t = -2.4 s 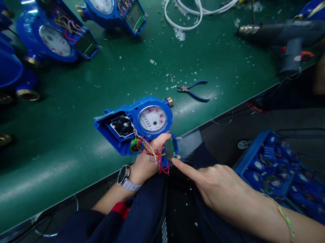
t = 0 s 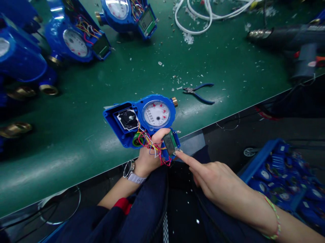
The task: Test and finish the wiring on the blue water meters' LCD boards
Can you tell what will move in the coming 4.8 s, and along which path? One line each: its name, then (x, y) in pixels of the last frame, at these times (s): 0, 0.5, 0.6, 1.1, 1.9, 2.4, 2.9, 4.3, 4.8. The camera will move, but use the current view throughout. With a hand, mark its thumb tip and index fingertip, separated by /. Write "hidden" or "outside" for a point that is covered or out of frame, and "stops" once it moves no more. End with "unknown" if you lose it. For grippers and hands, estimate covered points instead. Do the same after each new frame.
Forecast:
blue water meter with wired LCD board: (144, 122) (144, 121) (144, 121) (145, 121) (147, 122) (146, 120) (148, 121) (150, 129) (148, 130)
green-handled screwdriver: hidden hidden (186, 161) (183, 158) (209, 129) (174, 73) stops
left hand: (172, 149)/(168, 131) (174, 149)/(167, 130) (175, 151)/(167, 130) (176, 153)/(167, 130) (182, 173)/(166, 130) (180, 177)/(163, 131) (179, 182)/(161, 123) (169, 186)/(161, 144) (132, 125)/(129, 103)
right hand: (198, 172)/(176, 152) (192, 166)/(175, 155) (195, 165)/(176, 156) (199, 161)/(177, 149) (203, 115)/(201, 104) (214, 82)/(208, 71) (171, 170)/(174, 131) (181, 167)/(174, 132) (178, 178)/(173, 134)

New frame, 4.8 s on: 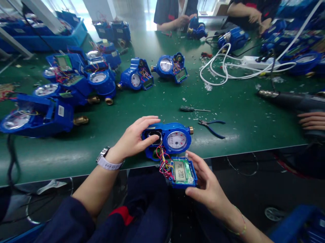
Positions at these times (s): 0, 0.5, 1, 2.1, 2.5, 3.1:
blue water meter with wired LCD board: (169, 143) (166, 136) (161, 123) (158, 119) stops
left hand: (159, 136)/(160, 122) (160, 118)/(163, 117) (151, 108)/(160, 112) (150, 116)/(151, 104) (136, 116)/(147, 100) (151, 115)/(150, 105)
right hand: (185, 189)/(185, 153) (195, 155)/(169, 175) (171, 127)/(170, 120) (157, 121)/(165, 119) (159, 127)/(161, 128) (165, 121)/(163, 119)

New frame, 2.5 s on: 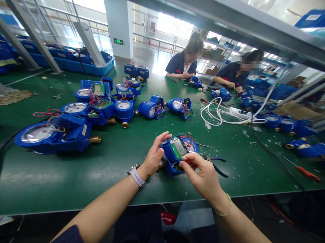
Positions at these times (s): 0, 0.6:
left hand: (162, 149)/(168, 134) (171, 148)/(168, 137)
right hand: (181, 162)/(181, 162) (187, 157)/(183, 155)

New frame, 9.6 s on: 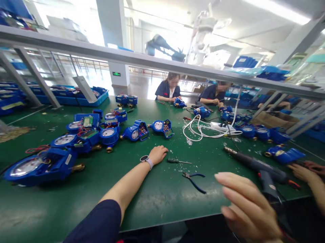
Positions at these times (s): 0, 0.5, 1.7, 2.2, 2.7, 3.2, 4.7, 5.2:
green-handled screwdriver: (178, 161) (178, 161) (178, 161) (178, 161) (192, 148) (197, 145) stops
blue-handled cutting pliers: (194, 180) (196, 170) (201, 164) stops
left hand: (168, 156)/(168, 151) (171, 144)/(171, 141) unknown
right hand: (220, 209)/(218, 193) (188, 183)/(187, 171) (135, 166)/(136, 153) (155, 187)/(155, 167) (174, 156)/(175, 148) (181, 143)/(183, 141) unknown

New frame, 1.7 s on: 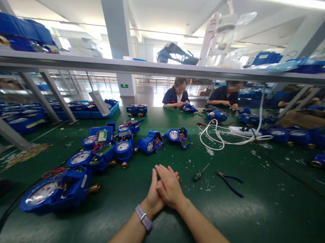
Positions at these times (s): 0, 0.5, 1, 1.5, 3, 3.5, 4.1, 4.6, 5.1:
green-handled screwdriver: (201, 173) (201, 173) (215, 160) (221, 156) stops
right hand: (155, 186)/(154, 169) (180, 213)/(176, 185) (196, 170)/(195, 160) (200, 154)/(202, 151) unknown

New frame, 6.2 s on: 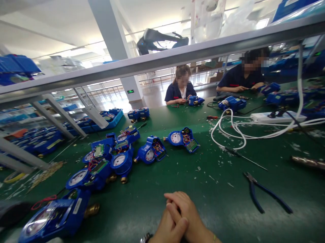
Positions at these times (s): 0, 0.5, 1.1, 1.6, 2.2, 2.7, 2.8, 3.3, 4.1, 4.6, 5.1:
blue water meter with wired LCD board: (151, 151) (151, 151) (152, 150) (157, 158) (164, 203) (168, 194) (170, 194) (165, 185) (162, 180) stops
left hand: (185, 218)/(186, 199) (178, 205)/(183, 203) (149, 148)/(141, 144) (153, 157)/(147, 153) (155, 197)/(154, 184) (147, 193)/(146, 172) (155, 204)/(149, 177) (144, 184)/(150, 173) (140, 177)/(146, 169) (140, 177)/(147, 169) (139, 184)/(141, 173)
right hand: (166, 203)/(163, 198) (172, 194)/(166, 189) (168, 203)/(166, 187) (170, 208)/(168, 187) (177, 185)/(175, 177) (181, 178)/(180, 175) (181, 177)/(180, 174) (180, 178)/(178, 174) (173, 194)/(177, 169) (173, 192)/(177, 169) (173, 191)/(176, 169)

